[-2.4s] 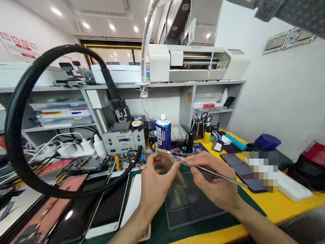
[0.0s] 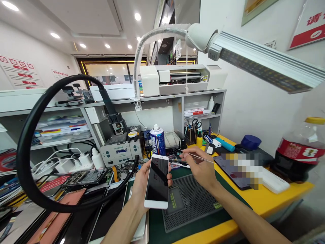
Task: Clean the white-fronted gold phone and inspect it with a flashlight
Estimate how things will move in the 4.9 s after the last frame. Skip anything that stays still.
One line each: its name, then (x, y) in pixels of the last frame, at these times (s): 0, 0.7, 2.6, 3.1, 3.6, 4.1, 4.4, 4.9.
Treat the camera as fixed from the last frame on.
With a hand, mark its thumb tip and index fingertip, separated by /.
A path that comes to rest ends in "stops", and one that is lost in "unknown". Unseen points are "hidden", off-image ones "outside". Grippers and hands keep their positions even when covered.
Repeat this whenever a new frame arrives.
white-fronted gold phone: (157, 182) (154, 176) (167, 190) (168, 189) (170, 192) (166, 185) (165, 183) (162, 181)
metal tweezers: (197, 157) (176, 180) (185, 178) stops
small white cleaning cloth: (216, 143) (216, 143) hidden (181, 163) (181, 164) (177, 158) (175, 162) (172, 160)
left hand: (157, 160)/(169, 164) (157, 164)/(163, 163) (168, 171)/(179, 177) (162, 166)/(178, 174) (165, 166)/(182, 176) (162, 163)/(175, 168) (157, 162)/(171, 166) (151, 161)/(168, 163)
right hand: (185, 153)/(183, 154) (181, 185)/(194, 184) unknown

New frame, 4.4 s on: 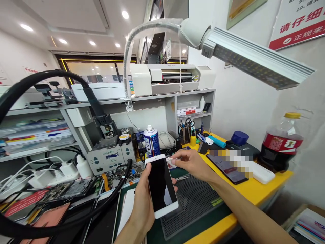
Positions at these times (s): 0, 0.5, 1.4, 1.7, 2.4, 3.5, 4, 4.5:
small white cleaning cloth: (171, 163) (168, 161) (177, 165) (181, 165) (182, 165) (178, 164) (180, 167) (178, 162)
left hand: (153, 164)/(167, 167) (145, 164)/(163, 164) (147, 164)/(169, 168) (148, 164)/(169, 169) stops
right hand: (171, 161)/(169, 161) (174, 161)/(167, 162) (173, 163)/(169, 159) (173, 165)/(169, 162) (173, 163)/(175, 166) (174, 165)/(169, 164) (179, 167)/(172, 170) (171, 161)/(170, 167)

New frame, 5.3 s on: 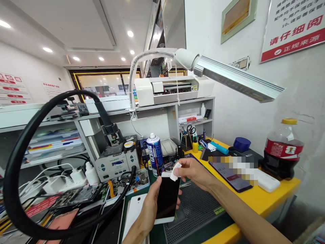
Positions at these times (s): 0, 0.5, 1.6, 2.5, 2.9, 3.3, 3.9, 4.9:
white-fronted gold phone: (167, 198) (167, 195) (173, 187) (166, 195) (164, 195) (162, 198) (152, 183) (151, 187)
small white cleaning cloth: (175, 171) (171, 173) (180, 178) (177, 172) (174, 171) (170, 179) (168, 198) (155, 213)
left hand: (161, 175)/(179, 184) (161, 176)/(178, 185) (171, 187)/(183, 183) (158, 176)/(176, 184) (157, 170)/(177, 190) (162, 170)/(167, 180) (147, 164)/(158, 169) (139, 168)/(152, 170)
right hand: (173, 171)/(175, 172) (171, 173)/(169, 179) (178, 180)/(171, 178) (175, 172)/(173, 176) (174, 170)/(172, 174) (170, 179)/(169, 181) (167, 202)/(170, 201) (153, 215)/(156, 192)

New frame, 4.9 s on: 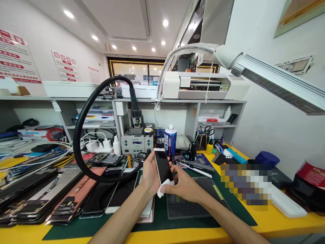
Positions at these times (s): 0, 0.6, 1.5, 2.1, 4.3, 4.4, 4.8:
white-fronted gold phone: (164, 168) (169, 178) (177, 169) (179, 172) (167, 160) (167, 157) (159, 153)
small white cleaning cloth: (163, 188) (173, 167) (192, 154) (192, 151) hidden (169, 176) (164, 168)
left hand: (156, 150)/(167, 155) (173, 158)/(173, 154) (173, 156)/(182, 162) (178, 161)/(190, 168) (167, 155)/(167, 150) (164, 152)/(167, 152) (159, 149)/(165, 149)
right hand: (162, 189)/(166, 174) (172, 165)/(175, 160) (188, 150)/(184, 155) (189, 149)/(186, 157) unknown

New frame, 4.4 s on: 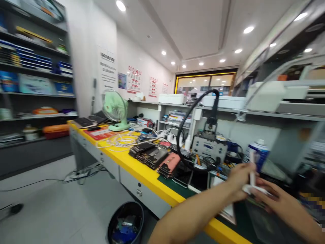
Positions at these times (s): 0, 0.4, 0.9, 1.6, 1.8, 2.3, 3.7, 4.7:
white-fronted gold phone: (252, 169) (241, 161) (244, 163) (241, 165) (237, 163) (239, 166) (255, 182) (263, 187)
small white cleaning cloth: (254, 190) (249, 178) (258, 184) (259, 178) (252, 173) (261, 181) (273, 173) (275, 172)
left hand: (250, 163)/(253, 164) (242, 158)/(249, 161) (241, 156)/(250, 164) (231, 154)/(238, 161) (229, 153)/(238, 159) (232, 157)/(244, 161) (263, 174)/(252, 174) (264, 172)/(277, 189)
right hand: (248, 186)/(250, 181) (248, 178)/(246, 171) (255, 184)/(251, 173) (257, 178)/(253, 180) (252, 172)/(246, 173) (261, 180)/(253, 181) (267, 171)/(262, 175) (272, 170)/(268, 179)

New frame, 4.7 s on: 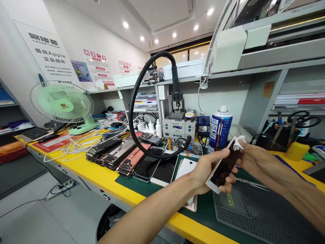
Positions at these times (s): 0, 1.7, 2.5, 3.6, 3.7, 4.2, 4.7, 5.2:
white-fronted gold phone: (225, 165) (239, 161) (231, 167) (212, 149) (214, 149) (217, 149) (215, 150) (214, 149)
small white cleaning cloth: (239, 142) (247, 141) (249, 146) (219, 162) (219, 157) (211, 168) (232, 171) (219, 171)
left hand: (225, 147)/(239, 164) (212, 205)/(206, 180) (209, 149)/(231, 165) (204, 139)/(217, 139) (204, 139)/(216, 137) (208, 142)/(225, 143) (204, 139)/(223, 143) (203, 139)/(224, 144)
right hand: (235, 141)/(232, 152) (245, 140)/(241, 141) (243, 143)/(243, 150) (217, 165)/(226, 164) (218, 157)/(226, 164) (211, 170)/(216, 158) (227, 173)/(231, 165) (217, 173)/(220, 162)

